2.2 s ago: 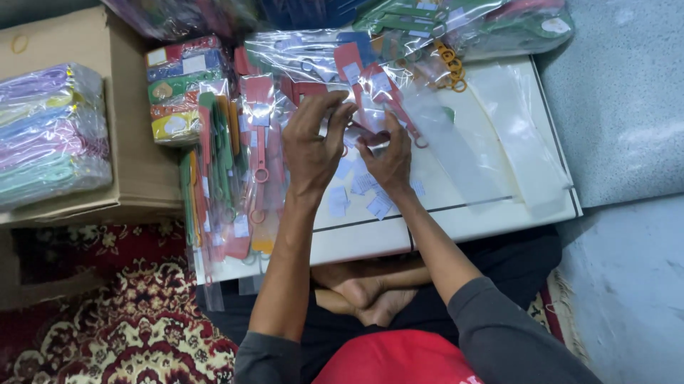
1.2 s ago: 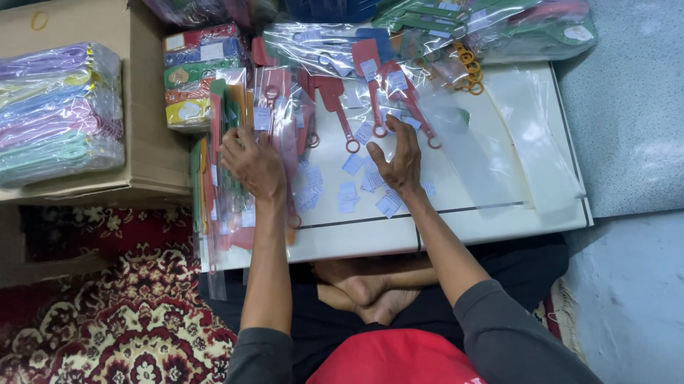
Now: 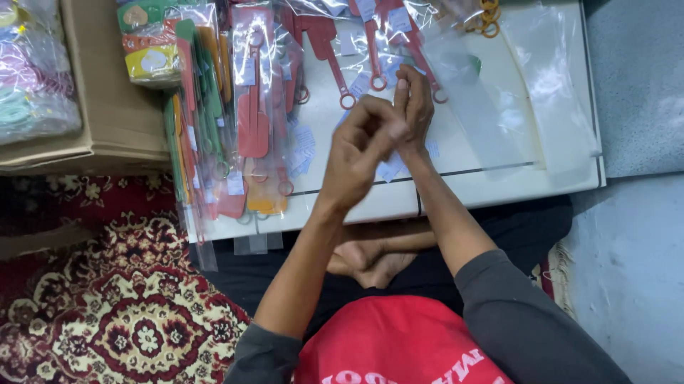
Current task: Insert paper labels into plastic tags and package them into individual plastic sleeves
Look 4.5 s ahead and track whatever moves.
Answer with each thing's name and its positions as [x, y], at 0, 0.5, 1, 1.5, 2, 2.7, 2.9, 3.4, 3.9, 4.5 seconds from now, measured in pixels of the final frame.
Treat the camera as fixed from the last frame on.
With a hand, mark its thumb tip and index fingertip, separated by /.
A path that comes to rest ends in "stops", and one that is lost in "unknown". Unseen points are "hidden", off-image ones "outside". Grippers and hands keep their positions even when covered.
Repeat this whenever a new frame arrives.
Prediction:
empty clear plastic sleeve: hidden [406, 106] [401, 96] [403, 93] [392, 92] [388, 93] [388, 92] [409, 69] [411, 63] [414, 63]
left hand: [402, 126]/[396, 126] [347, 112]/[346, 111] [347, 114]/[346, 108] [349, 114]/[346, 109] [363, 120]/[369, 96] [359, 116]/[361, 110] [351, 112]/[354, 109] [359, 117]/[362, 112] [352, 117]/[356, 111] [351, 119]/[356, 114]
right hand: [406, 83]/[401, 69] [435, 64]/[428, 55] [410, 89]/[421, 72] [415, 86]/[418, 76] [392, 106]/[379, 98] [390, 103]/[413, 87] [393, 108]/[401, 110] [446, 53]/[438, 67] [455, 54]/[454, 41] [463, 49]/[461, 45]

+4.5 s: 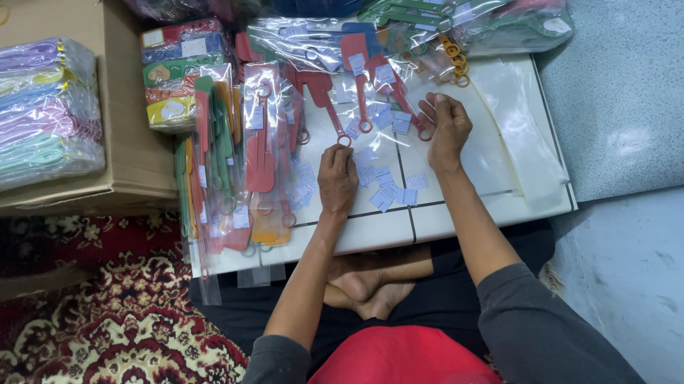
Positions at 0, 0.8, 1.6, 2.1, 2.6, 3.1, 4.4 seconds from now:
empty clear plastic sleeve: [400, 108] [427, 98] [385, 109] [385, 115] [390, 117] [386, 116] [412, 88]
left hand: [347, 157]/[351, 152] [340, 154]/[342, 138] [369, 162]/[368, 143] [369, 159]/[367, 146] [363, 158]/[361, 144] [366, 161]/[372, 139] [336, 120]/[327, 120]
right hand: [441, 96]/[439, 93] [428, 75]/[425, 79] [386, 155]/[362, 132] [379, 149]/[410, 117] [451, 89]/[490, 68] [388, 147]/[379, 110] [387, 108]/[386, 107]

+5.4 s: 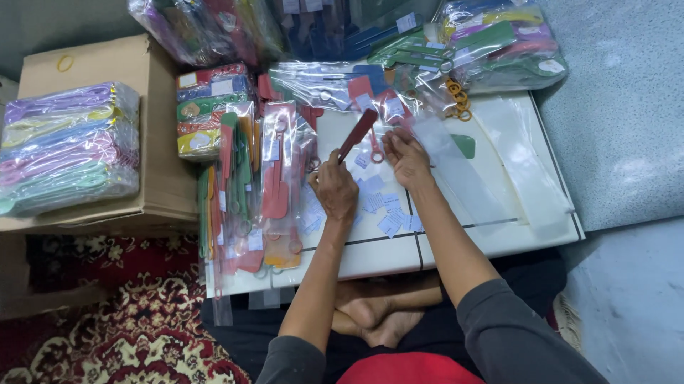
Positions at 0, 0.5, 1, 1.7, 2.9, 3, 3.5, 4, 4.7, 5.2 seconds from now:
pair of red spatula-shaped tags: [348, 144] [363, 154] [356, 151] [357, 152] [361, 158] stops
left hand: [343, 162]/[339, 151] [348, 166]/[359, 147] [363, 163]/[353, 143] [357, 161]/[353, 143] [362, 169]/[359, 150] [361, 167]/[356, 148] [353, 162]/[346, 150] stops
right hand: [392, 136]/[396, 130] [401, 125]/[404, 125] [398, 131]/[402, 131] [395, 132]/[399, 134] [393, 126]/[397, 129] [391, 126]/[396, 131] [388, 133]/[394, 131] stops

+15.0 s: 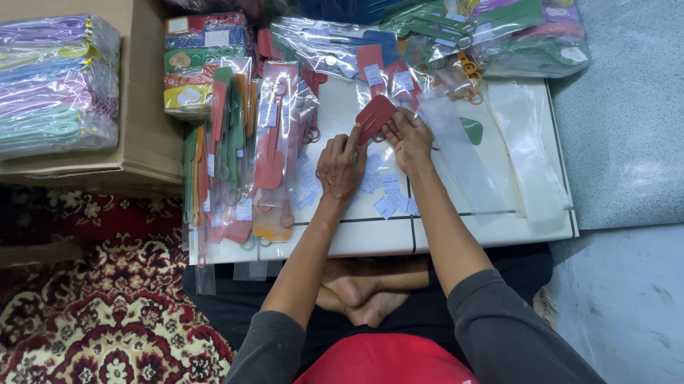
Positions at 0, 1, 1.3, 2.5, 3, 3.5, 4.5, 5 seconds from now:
left hand: [363, 142]/[359, 124] [363, 141]/[360, 123] [362, 141]/[359, 124] [365, 145]/[360, 128] [370, 148]/[365, 130] [366, 143]/[364, 123] [335, 130]/[343, 125] [341, 159]/[341, 152]

